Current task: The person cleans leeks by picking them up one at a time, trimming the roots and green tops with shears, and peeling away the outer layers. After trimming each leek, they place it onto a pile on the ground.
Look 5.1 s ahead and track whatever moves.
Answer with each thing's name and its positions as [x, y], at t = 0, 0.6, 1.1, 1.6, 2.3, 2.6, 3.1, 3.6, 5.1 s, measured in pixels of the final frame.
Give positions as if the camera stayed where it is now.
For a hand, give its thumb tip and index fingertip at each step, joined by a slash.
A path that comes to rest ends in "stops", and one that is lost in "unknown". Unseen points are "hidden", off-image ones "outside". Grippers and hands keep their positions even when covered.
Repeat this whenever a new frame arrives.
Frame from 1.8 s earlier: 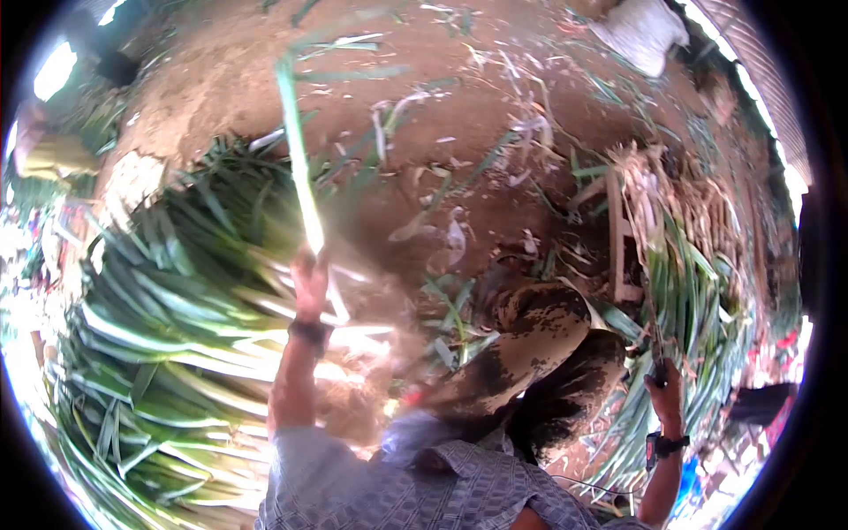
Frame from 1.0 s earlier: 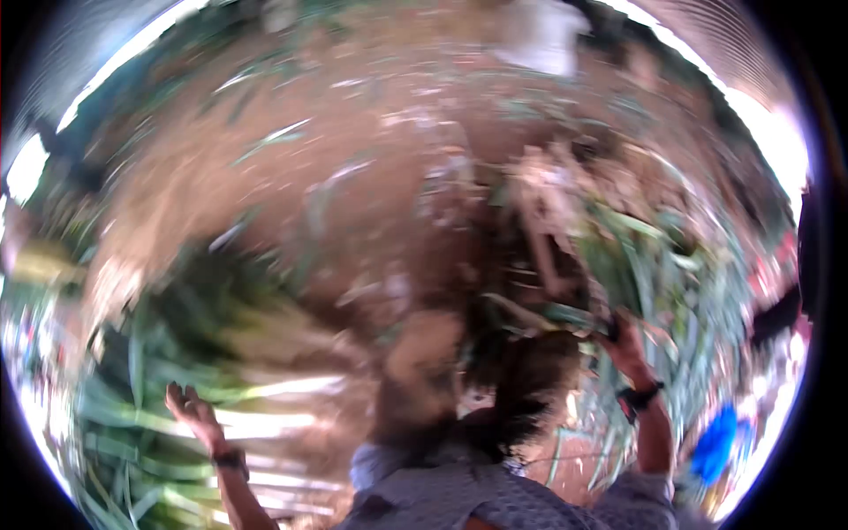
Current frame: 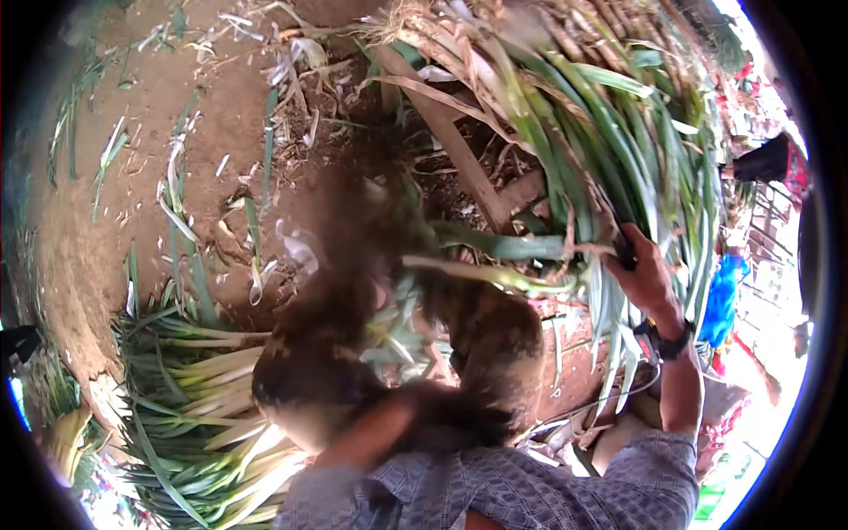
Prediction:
dark-handled shears: [616, 238] [607, 219] [592, 173] [512, 70] [640, 184] [646, 215] [652, 208] [640, 314] [622, 333]
leek with curved white stalk: hidden hidden hidden hidden [511, 91] [522, 96] [537, 115] [526, 155] [508, 175]
left hand: [446, 385]/[441, 376] [452, 334]/[449, 329] [441, 282]/[440, 277] [532, 139]/[520, 156] [489, 97]/[490, 92] [505, 97]/[513, 106] [527, 89]/[538, 97] [500, 89]/[525, 109] [489, 119]/[490, 126]
right hand: [610, 257]/[617, 236] [607, 241]/[614, 217] [602, 206]/[609, 190] [537, 90]/[536, 74] [658, 223]/[661, 208] [655, 255]/[661, 238] [660, 242]/[666, 222] [642, 356]/[653, 333] [628, 368]/[636, 352]

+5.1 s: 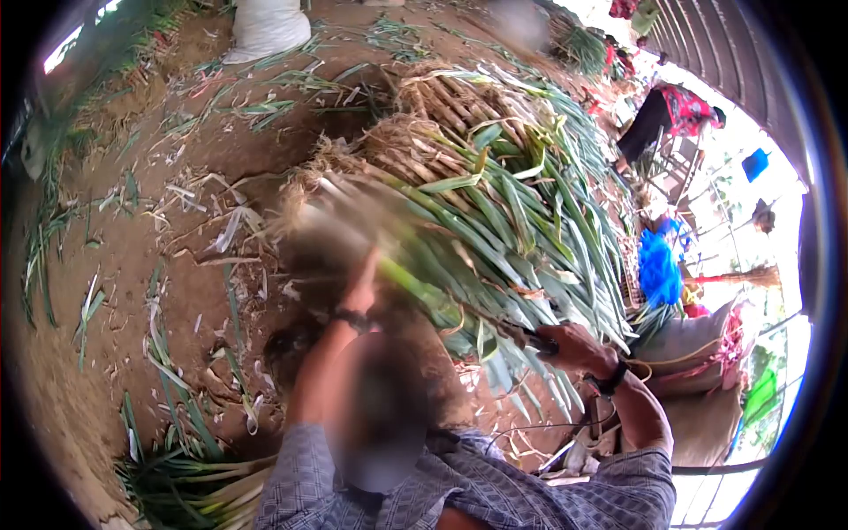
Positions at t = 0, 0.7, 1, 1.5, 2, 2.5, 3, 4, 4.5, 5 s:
dark-handled shears: [519, 335] [411, 254] [372, 215] [457, 281] [488, 352] [473, 341] [494, 357] [489, 354] [444, 338] [462, 345]
leek with curved white stalk: [400, 276] [382, 290] [375, 304] [315, 299] [361, 277] [377, 291] [378, 290] [383, 306] [422, 312] [413, 317]
left hand: [375, 246]/[379, 249] [381, 275]/[383, 273] [381, 294]/[383, 296] [280, 261]/[300, 266] [320, 239]/[349, 238] [353, 262]/[370, 259] [338, 248]/[363, 249] [365, 293]/[345, 258] [408, 306]/[405, 311] [206, 169]/[215, 173]
right hand: [539, 354]/[540, 342] [424, 273]/[421, 259] [373, 226]/[368, 214] [476, 291]/[466, 277] [505, 369]/[501, 351] [489, 364]/[475, 340] [506, 388]/[494, 369] [500, 392]/[490, 356] [457, 367]/[457, 339] [473, 377]/[475, 359]

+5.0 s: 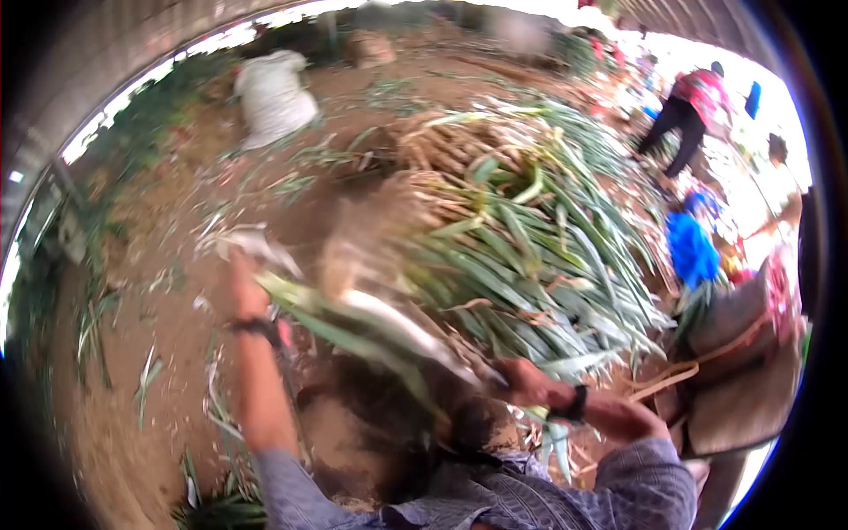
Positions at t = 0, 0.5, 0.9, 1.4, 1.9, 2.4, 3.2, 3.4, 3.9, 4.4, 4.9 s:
dark-handled shears: [477, 364] [450, 363] [480, 356] [480, 377] [528, 341] [457, 308] [400, 273] [468, 291] [503, 301] [475, 315] [429, 290]
leek with curved white stalk: [431, 347] [416, 337] [425, 366] [362, 322] [164, 319] [217, 432] [257, 448] stops
thick leafy leek: hidden hidden hidden hidden hidden hidden hidden [408, 282] [400, 274] [381, 300] [374, 293]
leek outer layer with green leaves: [289, 291] [234, 339] stops
left hand: [239, 247]/[248, 249] [404, 334]/[419, 335] [383, 333]/[424, 359] [358, 315]/[370, 309] [117, 318]/[134, 309] [198, 401]/[192, 402] [409, 305]/[414, 307] [414, 298]/[418, 294] [378, 266]/[384, 272] [338, 293]/[354, 282] [348, 291]/[357, 284]
right hand: [490, 393]/[492, 376] [470, 394]/[474, 372] [497, 378]/[493, 355] [498, 398]/[492, 374] [543, 360]/[547, 348] [479, 321]/[481, 308] [424, 283]/[428, 274] [485, 301]/[491, 289] [521, 321]/[520, 305] [489, 317]/[492, 310] [441, 299]/[442, 291]

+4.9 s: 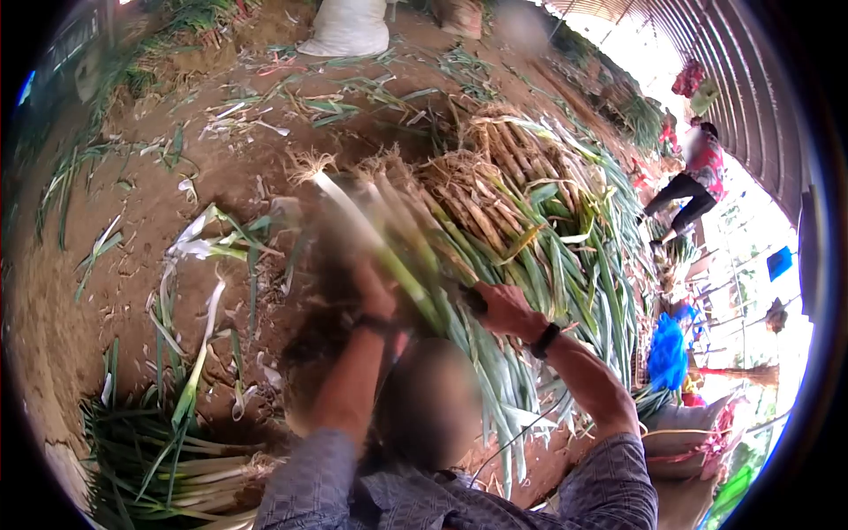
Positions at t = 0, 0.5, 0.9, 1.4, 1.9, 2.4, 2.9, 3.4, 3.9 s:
dark-handled shears: [464, 294] [435, 255] [505, 354] [469, 333] [432, 323] [404, 311] [440, 335] [407, 326] [407, 345]
thick leafy leek: [394, 265] [393, 263] [371, 241] [268, 192] [206, 180] [207, 179] [203, 194] [231, 202] [217, 229]
left hand: [367, 252]/[379, 248] [389, 246]/[384, 243] [350, 208]/[354, 208] [190, 145]/[220, 133] [118, 148]/[144, 141] [126, 151]/[154, 147] [124, 167]/[148, 159] [146, 175]/[172, 164] [146, 222]/[170, 214]
right hand: [472, 309]/[476, 301] [444, 283]/[447, 266] [524, 368]/[522, 357] [503, 367]/[506, 346] [483, 365]/[487, 332] [457, 353]/[455, 311] [479, 370]/[480, 346] [459, 362]/[459, 335] [449, 390]/[448, 362]

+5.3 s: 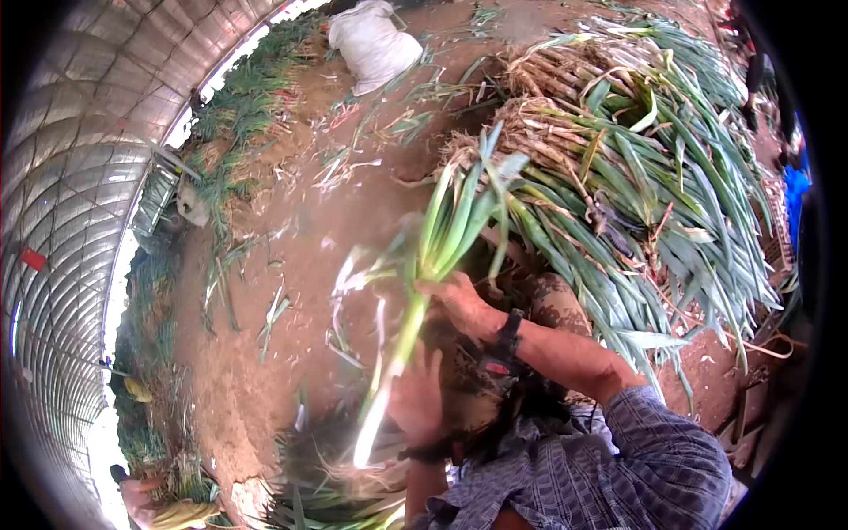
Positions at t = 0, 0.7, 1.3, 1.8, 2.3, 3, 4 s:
thick leafy leek: [417, 305] [394, 338] [398, 341] [396, 343] [384, 341] [382, 335] [390, 341]
left hand: [406, 375]/[411, 349] [405, 370]/[401, 375] [413, 381]/[401, 373] [406, 381]/[410, 388] [389, 380]/[398, 381] [393, 378]/[398, 381] [400, 379]/[398, 384]
right hand: [420, 282]/[416, 278] [399, 318]/[399, 299] [397, 318]/[400, 313] [396, 314]/[396, 310] [392, 314]/[390, 313] [392, 323]/[397, 329] [392, 318]/[399, 311]

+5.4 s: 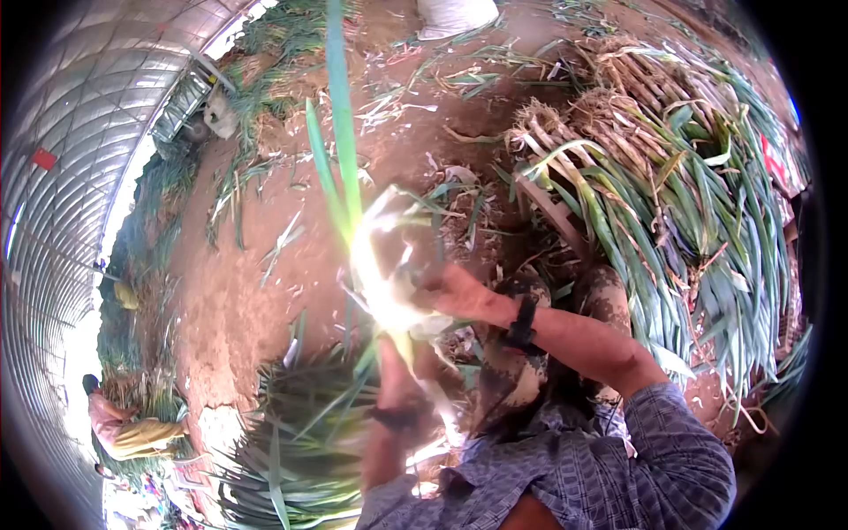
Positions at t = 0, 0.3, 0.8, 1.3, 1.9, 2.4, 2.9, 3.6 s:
thick leafy leek: [378, 291] [383, 276] [390, 262] [338, 260] [251, 274] [257, 260] [266, 354] [289, 301]
green outer leek leaves: [427, 318] [416, 322] [435, 325] [502, 274] [456, 310] stops
white strip of leek skin: hidden hidden hidden hidden hidden [344, 252] [424, 214] [396, 212]
left hand: [363, 333]/[416, 334] [385, 331]/[420, 338] [394, 325]/[407, 338] [346, 261]/[354, 270] [225, 260]/[255, 264] [252, 259]/[293, 253] [327, 296]/[356, 297] [233, 268]/[255, 263]
right hand: [409, 298]/[403, 285] [396, 320]/[391, 284] [392, 301]/[413, 289] [407, 327]/[402, 315] [391, 287]/[380, 254] [375, 273]/[372, 275] [422, 215]/[409, 221] [386, 349]/[365, 303]

